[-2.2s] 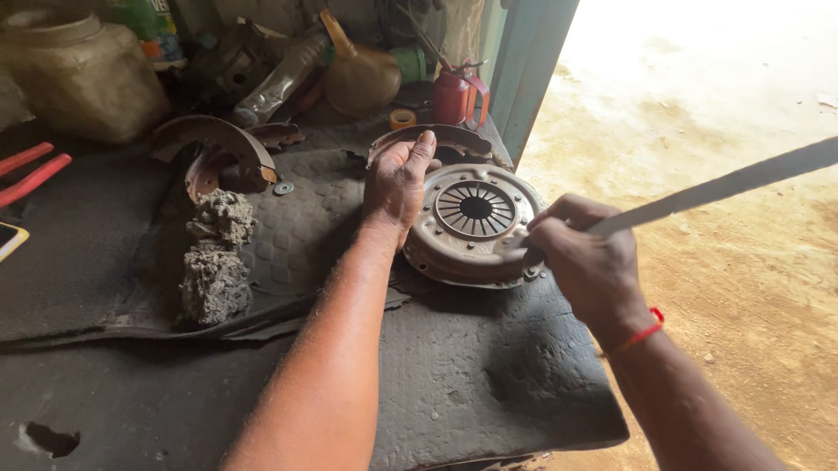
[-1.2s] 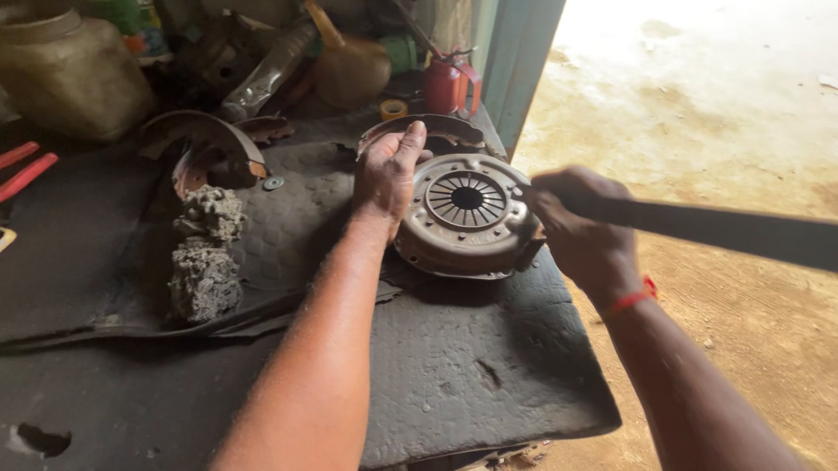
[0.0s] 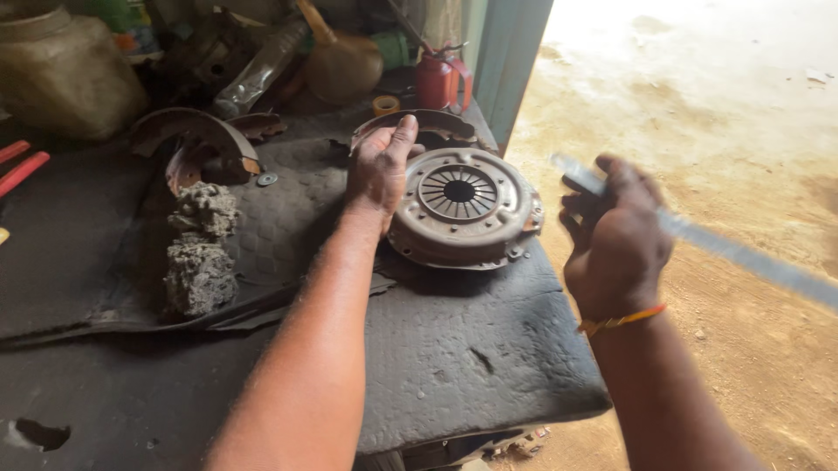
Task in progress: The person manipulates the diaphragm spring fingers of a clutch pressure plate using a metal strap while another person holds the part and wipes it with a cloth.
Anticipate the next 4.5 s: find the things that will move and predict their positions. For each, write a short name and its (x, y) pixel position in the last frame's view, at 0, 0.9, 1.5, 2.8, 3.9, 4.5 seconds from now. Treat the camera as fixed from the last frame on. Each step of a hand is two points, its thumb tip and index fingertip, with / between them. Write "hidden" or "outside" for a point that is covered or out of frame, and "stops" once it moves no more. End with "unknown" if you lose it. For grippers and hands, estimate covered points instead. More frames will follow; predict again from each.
round metal clutch pressure plate: (458, 205) (509, 218) (509, 218) (509, 218) (501, 224) (477, 211)
long flat metal saw blade: (707, 241) (705, 243) (711, 246) (722, 233) (739, 253) (728, 250)
grey wad of cleaning rag: (202, 249) (202, 249) (329, 123) (513, 191) (530, 204) (448, 160)
left hand: (409, 116)/(423, 145) (304, 139)/(281, 114) (288, 124)/(296, 103) (512, 179)/(514, 173) (503, 178)/(529, 186) (420, 160)/(442, 152)
right hand: (619, 167)/(605, 163) (613, 192)/(593, 190) (603, 183)/(588, 184) (594, 181)/(584, 181) (616, 183)/(606, 179) (611, 185)/(599, 183)

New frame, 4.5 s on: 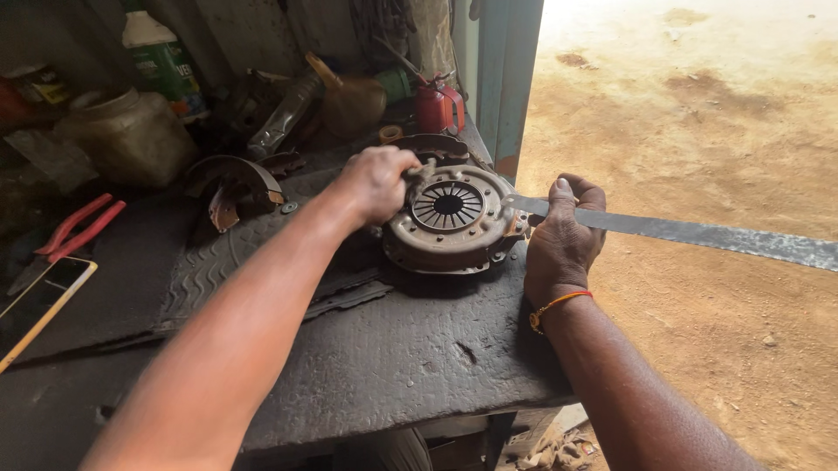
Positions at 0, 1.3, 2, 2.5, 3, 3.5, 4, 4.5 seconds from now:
long flat metal saw blade: (681, 232) (661, 224) (621, 216) (629, 245) (618, 184) (606, 179) (612, 190) (603, 184)
grey wad of cleaning rag: (419, 177) (366, 195) (377, 188) stops
left hand: (395, 179)/(417, 169) (356, 184)/(352, 170) (377, 194)/(374, 179) stops
right hand: (562, 182)/(556, 181) (525, 202)/(514, 201) (505, 219)/(483, 218) (488, 208)/(485, 198) (513, 190)/(492, 217) (499, 189)/(483, 213) (502, 195)/(488, 220) (514, 192)/(498, 223)

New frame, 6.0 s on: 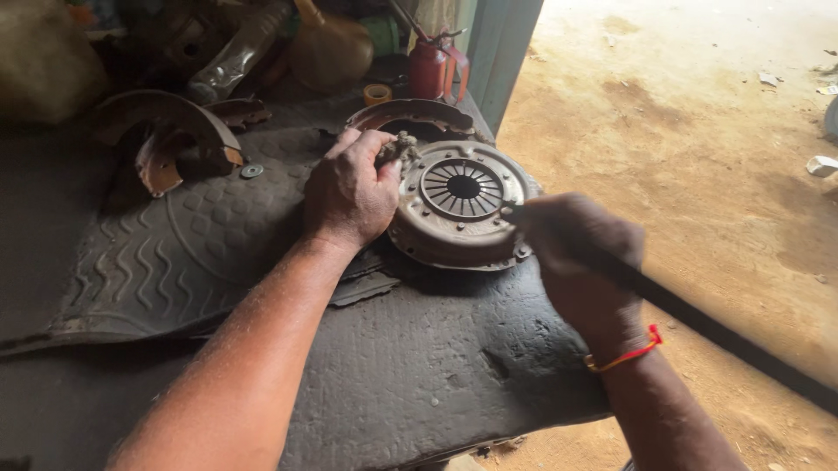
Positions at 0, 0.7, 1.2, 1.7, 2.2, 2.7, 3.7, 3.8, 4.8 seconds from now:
round metal clutch pressure plate: (462, 203) (461, 205) (464, 202) (460, 203) (462, 203) (462, 204) (482, 212) (482, 212) (454, 202)
long flat metal saw blade: (674, 307) (679, 293) (690, 298) (693, 295) (705, 271) (713, 250) (732, 275) (723, 280) (743, 268)
grey wad of cleaning rag: (402, 149) (399, 152) (401, 152) (398, 153) (401, 150) (431, 126) (519, 144) (516, 146) (404, 135)
left hand: (394, 158)/(389, 139) (392, 158)/(392, 138) (393, 160)/(390, 140) (394, 161)/(388, 144) (396, 159)/(392, 141) (423, 144)/(422, 120) (519, 142)/(512, 146) (515, 139)/(515, 137) (399, 149)/(406, 139)
right hand: (521, 215)/(517, 212) (532, 220)/(523, 217) (533, 226)/(527, 226) (538, 214)/(529, 209) (522, 209)/(525, 204) (581, 196)/(576, 189) (595, 193)/(600, 182) (594, 192)/(598, 181) (592, 187)/(594, 175)

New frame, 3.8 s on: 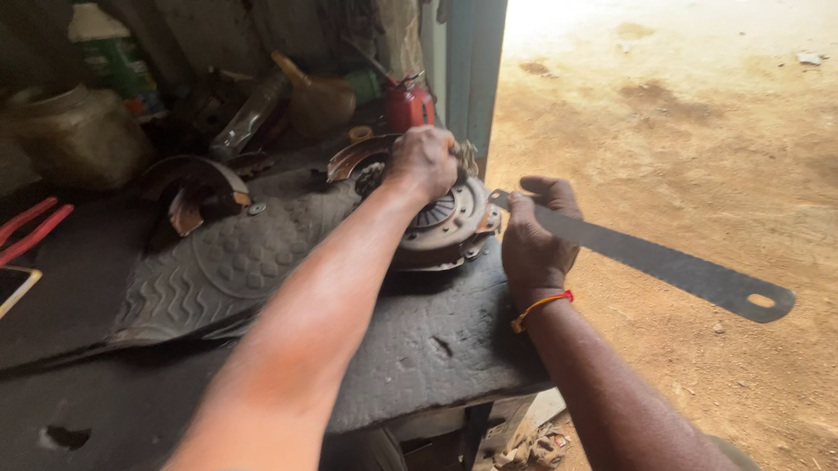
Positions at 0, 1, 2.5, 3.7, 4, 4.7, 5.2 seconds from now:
round metal clutch pressure plate: (439, 220) (421, 212) stops
long flat metal saw blade: (642, 255) (653, 241) (618, 241) (624, 245) (642, 246) (647, 272) (647, 272)
grey wad of cleaning rag: (463, 158) (375, 161) (385, 209) (458, 236) (464, 226) (408, 221) (449, 233)
left hand: (460, 152)/(462, 151) (372, 173)/(378, 164) (363, 205)/(377, 193) (443, 223)/(455, 220) (449, 220)/(456, 208) (400, 225)/(410, 220) (428, 236)/(441, 226)
right hand: (520, 189)/(525, 180) (517, 185)/(520, 175) (497, 192)/(504, 177) (484, 192)/(495, 183) (500, 194)/(509, 179) (520, 195)/(530, 178) (525, 194)/(537, 176)

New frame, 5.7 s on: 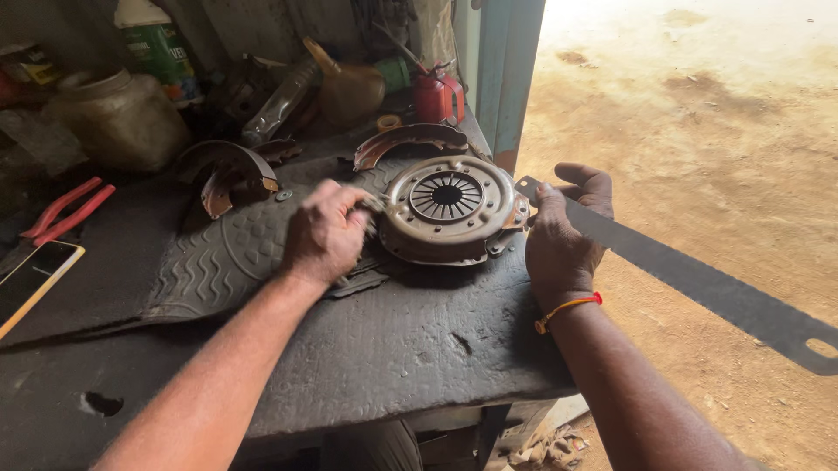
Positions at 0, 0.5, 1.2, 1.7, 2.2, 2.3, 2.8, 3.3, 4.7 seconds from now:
round metal clutch pressure plate: (448, 208) (448, 208) (459, 167) (416, 162) (445, 205) (447, 208) (439, 216) stops
long flat metal saw blade: (681, 272) (687, 266) (662, 288) (653, 253) (666, 268) (663, 261) (662, 256) (664, 251) (669, 267)
grey wad of cleaning rag: (367, 212) (270, 212) stops
left hand: (359, 209)/(366, 199) (460, 244)/(440, 174) (482, 193)/(473, 158) (335, 118)/(378, 125) (376, 145)/(397, 163) (388, 155)/(398, 183) (389, 158)/(374, 167) (406, 167)/(399, 172) (407, 198)/(398, 174)
right hand: (547, 188)/(558, 170) (553, 187)/(565, 171) (566, 181)/(571, 169) (567, 178)/(575, 164) (567, 181)/(565, 173) (568, 180)/(560, 175) (563, 186)/(564, 176) (547, 222)/(544, 212) (548, 236)/(542, 233)

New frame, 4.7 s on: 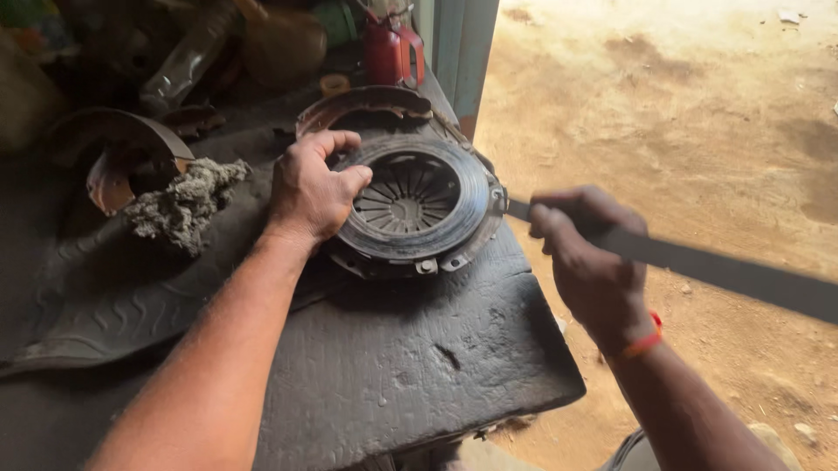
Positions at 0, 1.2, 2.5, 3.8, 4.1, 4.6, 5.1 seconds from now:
long flat metal saw blade: (681, 259) (660, 295) (640, 292) (651, 310) (645, 318) (650, 289) (649, 273)
right hand: (540, 222)/(531, 218) (523, 243)/(517, 230) (487, 259)/(481, 251) (509, 259)/(506, 244) (507, 253)/(505, 234) (494, 250)/(490, 240) (512, 226)/(508, 222)

